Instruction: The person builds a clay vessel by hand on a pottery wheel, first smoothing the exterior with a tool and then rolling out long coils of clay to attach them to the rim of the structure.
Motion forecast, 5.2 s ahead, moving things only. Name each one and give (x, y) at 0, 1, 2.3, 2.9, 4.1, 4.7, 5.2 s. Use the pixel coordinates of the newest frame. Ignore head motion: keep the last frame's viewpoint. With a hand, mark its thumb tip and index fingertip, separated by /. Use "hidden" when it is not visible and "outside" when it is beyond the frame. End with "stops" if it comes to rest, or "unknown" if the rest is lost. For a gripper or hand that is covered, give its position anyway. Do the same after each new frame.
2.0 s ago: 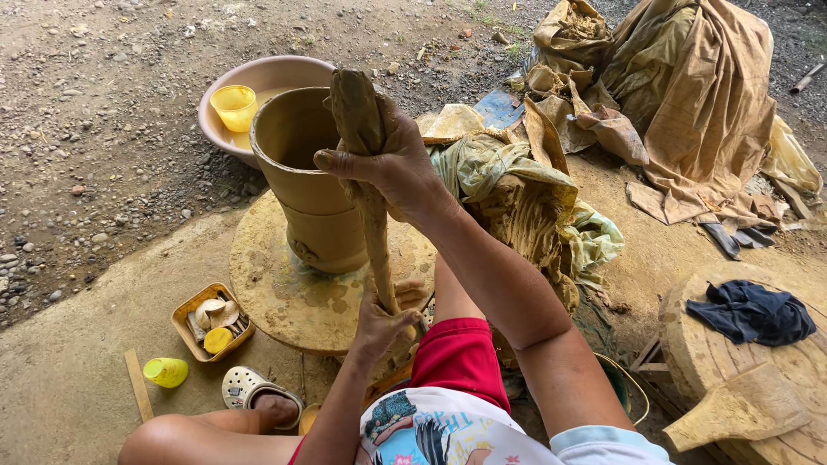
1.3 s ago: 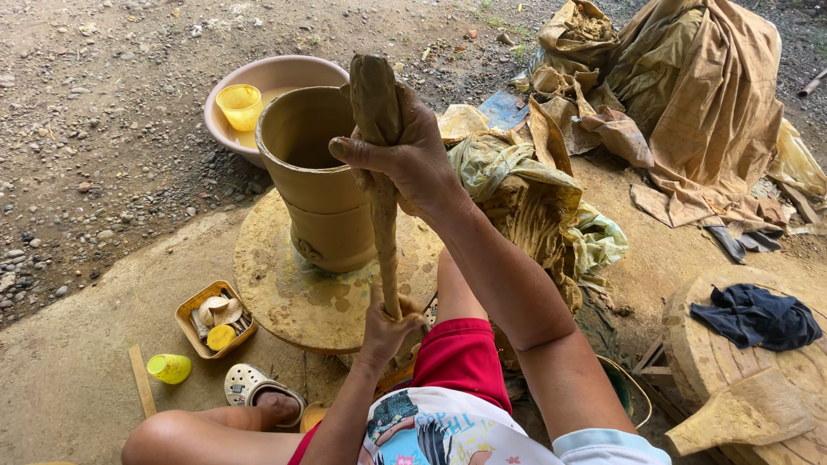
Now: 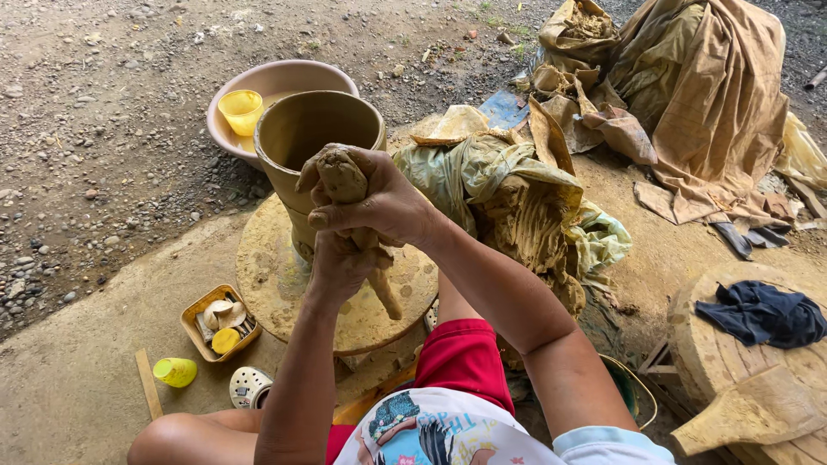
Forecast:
clay coil: (362, 232) (365, 214) (378, 196) (400, 188) (482, 157) (479, 155) (487, 151)
tall clay vessel: (304, 168) (304, 168) (304, 168) (304, 168) (278, 178) (277, 178) (285, 176)
left hand: (389, 253)/(384, 240) (404, 263)/(356, 211) (418, 309)/(398, 271) (423, 317)/(401, 281) (319, 219)/(306, 211) (308, 214)/(297, 215) (315, 218)/(321, 227)
right hand: (317, 226)/(310, 189) (312, 177)/(310, 146) (317, 128)/(316, 101) (355, 86)/(358, 63) (583, 38)/(582, 51) (577, 36)/(578, 47) (583, 36)/(584, 45)

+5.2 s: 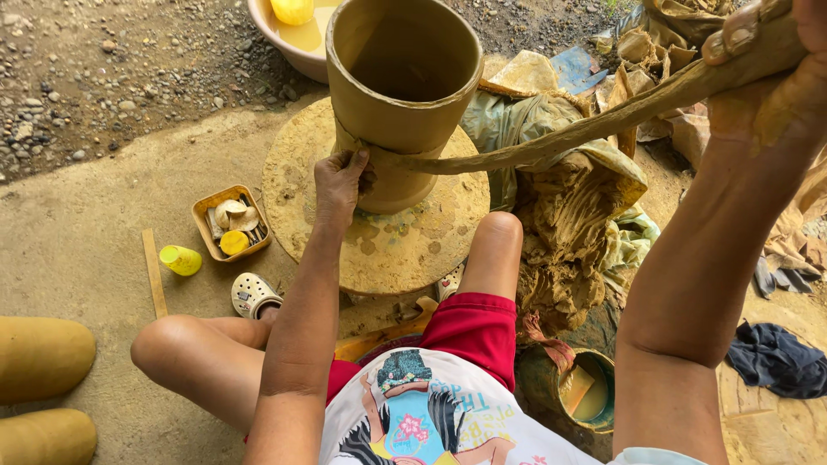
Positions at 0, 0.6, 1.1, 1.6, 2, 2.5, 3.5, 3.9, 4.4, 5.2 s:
clay coil: (594, 129) (588, 131) (588, 131) (593, 130) (604, 142) (589, 147) (573, 155) (566, 157) (567, 152) (569, 144)
left hand: (367, 148)/(369, 159) (381, 153)/(379, 158) (380, 160)/(386, 179) (378, 256)/(372, 260) (351, 149)/(364, 174) (342, 147)/(355, 167) (353, 149)/(366, 166) (360, 151)/(369, 160) (361, 158)/(371, 177) (351, 243)/(349, 262)
right hand: (786, 17)/(778, 30) (783, 11)/(776, 25) (775, 16)/(771, 27) (779, 21)/(774, 31) (747, 47)/(747, 47) (709, 68)/(723, 52) (677, 79)/(687, 66) (674, 80)/(685, 62) (674, 78)/(685, 66) (662, 65)/(671, 62)

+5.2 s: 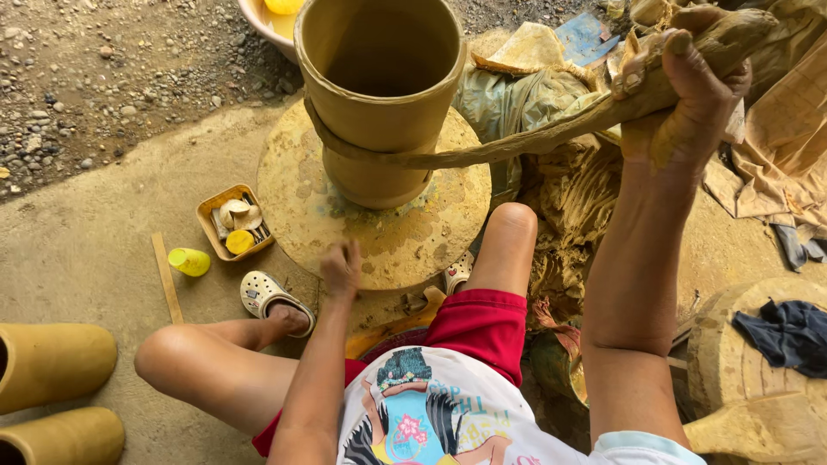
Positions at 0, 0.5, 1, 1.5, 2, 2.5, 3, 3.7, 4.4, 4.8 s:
clay coil: (569, 129) (545, 156) (530, 161) (520, 165) (515, 167) (520, 158) (525, 151) (515, 159) (495, 166) (489, 166)
left hand: (350, 237)/(350, 255) (345, 148)/(355, 164) (342, 147)/(353, 168) (345, 152)/(354, 167) (352, 154)/(360, 170) (365, 157)/(371, 171) (376, 167)/(380, 179) (349, 185)/(366, 208) (348, 158)/(357, 175) (350, 154)/(358, 173)
right hand: (672, 38)/(683, 32) (632, 93)/(646, 72) (609, 102)/(625, 82) (594, 116)/(610, 94) (591, 118)/(605, 97) (595, 105)/(609, 88) (602, 91)/(613, 78) (579, 109)/(593, 92) (543, 129)/(555, 107) (535, 133)/(547, 111)

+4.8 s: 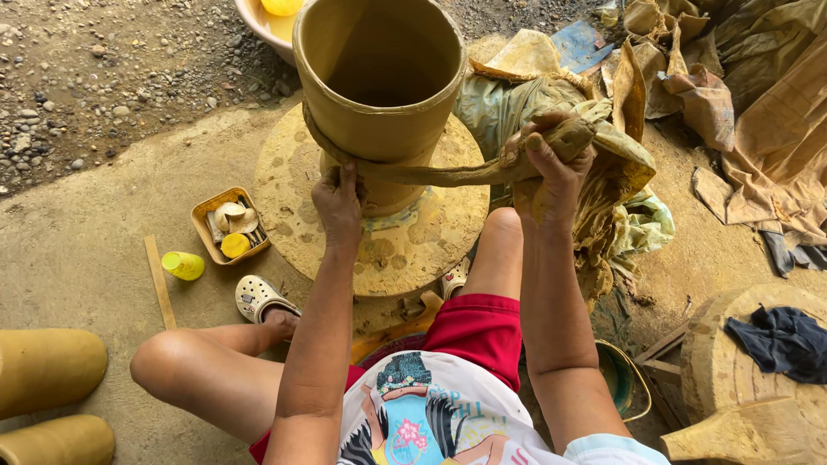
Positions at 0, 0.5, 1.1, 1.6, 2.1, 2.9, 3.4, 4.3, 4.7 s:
clay coil: (488, 174) (492, 175) (497, 169) (502, 163) (506, 159) (469, 173) (463, 173) (472, 168) (472, 168)
left hand: (349, 162)/(357, 181) (356, 163)/(362, 183) (366, 172)/(373, 189) (379, 167)/(387, 184) (368, 269)/(360, 278) (358, 165)/(363, 181) (356, 164)/(361, 183) (364, 169)/(370, 182) (372, 171)/(376, 187)
right hand: (534, 143)/(546, 121) (536, 139)/(545, 120) (537, 134)/(549, 115) (542, 127)/(554, 109) (537, 142)/(560, 112) (493, 170)/(517, 136) (485, 172)/(510, 140) (492, 168)/(518, 136) (495, 163)/(519, 134)

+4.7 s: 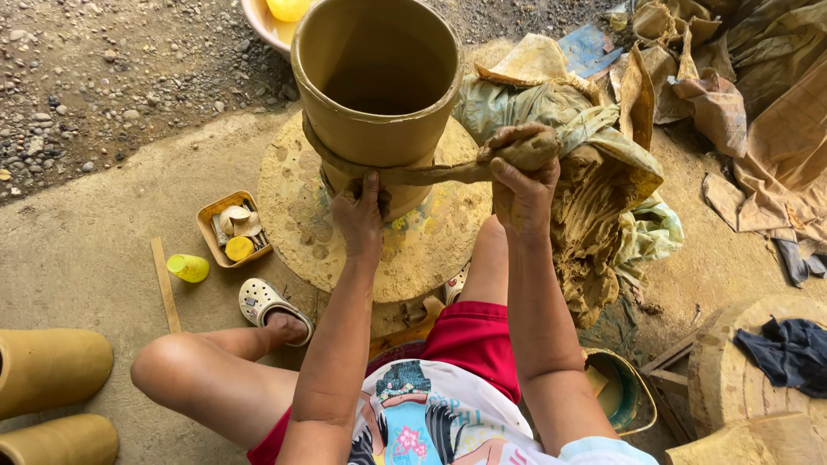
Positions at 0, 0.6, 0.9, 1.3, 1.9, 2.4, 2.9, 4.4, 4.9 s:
clay coil: (470, 172) (480, 202) (467, 203) (452, 215) (421, 243) stops
left hand: (373, 172)/(376, 189) (366, 182)/(374, 200) (339, 241)/(349, 254) (338, 222)/(353, 235) (356, 175)/(357, 181) (362, 172)/(360, 173) (380, 174)/(369, 169) (326, 249)/(322, 252) (323, 251)/(320, 253)
right hand: (495, 165)/(520, 135) (474, 197)/(490, 169) (457, 204)/(465, 190) (422, 204)/(424, 178) (401, 204)/(404, 187) (405, 195)/(408, 175) (416, 185)/(421, 165) (420, 172)/(408, 180) (418, 165)/(403, 179)

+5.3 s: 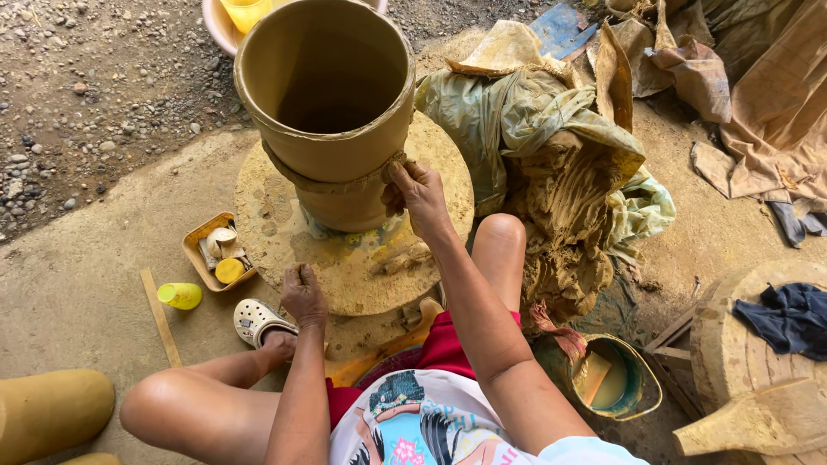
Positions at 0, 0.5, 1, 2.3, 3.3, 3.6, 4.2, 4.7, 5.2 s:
clay coil: (403, 260) (403, 260) (372, 263) (350, 284) (357, 296) (353, 290) (397, 184) (395, 169) (392, 167)
left hand: (305, 265)/(304, 268) (293, 253)/(290, 256) (341, 264)/(332, 263) (331, 263)/(316, 242) (323, 265)/(329, 235) (305, 289)/(313, 239) (369, 208)/(352, 202) (376, 190)/(381, 177) (377, 189)/(343, 183)
right hand: (393, 166)/(385, 182) (397, 156)/(387, 173) (387, 266)/(391, 242) (370, 313)/(366, 278) (373, 310)/(369, 280) (377, 302)/(376, 273) (411, 193)/(411, 169) (401, 181)/(416, 158) (399, 172)/(414, 149)

